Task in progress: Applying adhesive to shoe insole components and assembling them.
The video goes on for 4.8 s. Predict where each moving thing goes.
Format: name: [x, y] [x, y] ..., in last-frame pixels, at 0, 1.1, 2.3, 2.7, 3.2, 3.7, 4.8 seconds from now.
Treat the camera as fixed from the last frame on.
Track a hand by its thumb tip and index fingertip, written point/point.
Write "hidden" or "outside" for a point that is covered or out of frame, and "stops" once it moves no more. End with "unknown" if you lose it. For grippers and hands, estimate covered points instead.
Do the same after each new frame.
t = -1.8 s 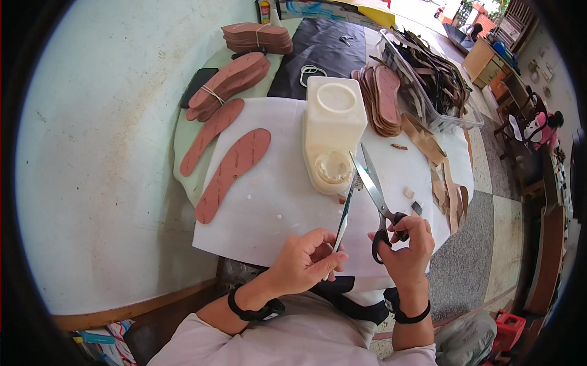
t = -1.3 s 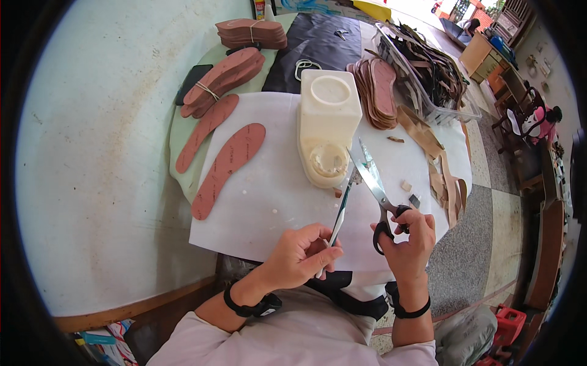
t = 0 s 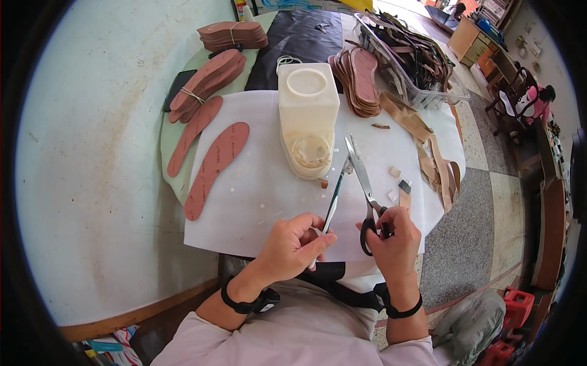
teal and white toothbrush: [331, 210] [330, 205] [328, 203] [328, 203] [320, 196] [298, 190] [356, 156]
black-handled scissors: [370, 196] [420, 178] [416, 161] [416, 160] [411, 161] stops
left hand: [332, 238]/[328, 235] [331, 233]/[329, 230] [327, 232]/[328, 232] [326, 232]/[328, 232] [325, 234]/[332, 232] [305, 228]/[320, 222] [199, 199]/[191, 196]
right hand: [362, 225]/[383, 223] [416, 201]/[433, 196] [429, 180]/[437, 170] [430, 182]/[436, 171] [366, 247]/[374, 237] [313, 236]/[292, 226] [378, 165]/[375, 157]

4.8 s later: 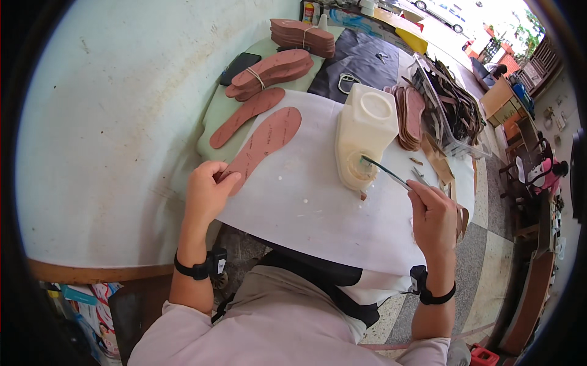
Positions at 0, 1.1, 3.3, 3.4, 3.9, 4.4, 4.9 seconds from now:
teal and white toothbrush: [398, 179] [406, 189] [391, 227] [393, 225] [413, 222] [420, 226] [424, 227]
reddish-brown printed insole: [258, 149] [333, 224] [348, 216] [348, 216] [349, 213] [348, 209] [344, 206]
left hand: [237, 177]/[228, 173] [290, 226]/[292, 223] [325, 221]/[322, 216] [325, 221]/[322, 216] [319, 216]/[315, 214] [313, 211]/[309, 211] [303, 207]/[298, 210]
right hand: [413, 192]/[413, 184] [425, 202]/[424, 201] [407, 256]/[409, 242] [409, 255]/[411, 241] [424, 249]/[426, 239] [429, 251]/[430, 242] [429, 255]/[433, 244]

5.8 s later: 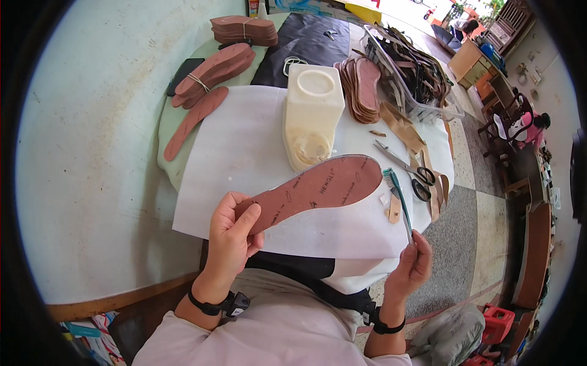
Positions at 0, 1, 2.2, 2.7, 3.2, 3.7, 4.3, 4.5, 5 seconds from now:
teal and white toothbrush: [405, 210] [373, 226] [380, 223] [418, 210] [412, 210] [406, 217] [390, 219] [372, 222] [367, 223]
reddish-brown printed insole: [305, 190] [311, 179] [316, 183] [316, 190] [217, 179] [293, 136] [307, 236] [308, 235] [309, 229]
left hand: [256, 203]/[253, 208] [260, 199]/[262, 201] [270, 207]/[272, 207] [267, 211]/[266, 210] [198, 171]/[192, 162] [281, 175]/[269, 155] [289, 245]/[293, 201] [289, 248]/[292, 204] [282, 244]/[286, 204]
right hand: [410, 246]/[413, 235] [380, 256]/[384, 245] [392, 253]/[394, 243] [418, 248]/[422, 237] [416, 249]/[418, 236] [415, 249]/[418, 237] [415, 249]/[413, 238] [398, 248]/[397, 236] [391, 248]/[393, 235]

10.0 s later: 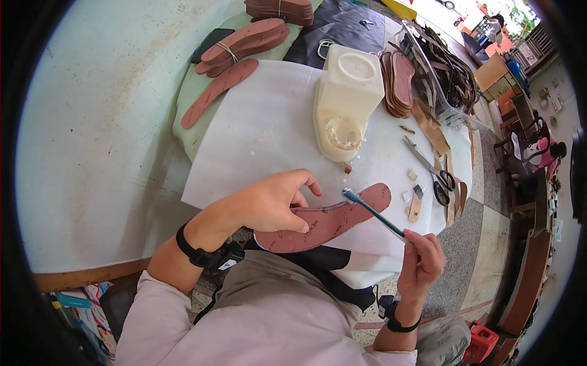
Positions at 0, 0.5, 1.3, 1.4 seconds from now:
teal and white toothbrush: [383, 221] [400, 217] [407, 211] [408, 210]
right hand: [409, 241]/[409, 232] [423, 241]/[423, 232] [428, 236]/[428, 228] [429, 236]/[429, 228]

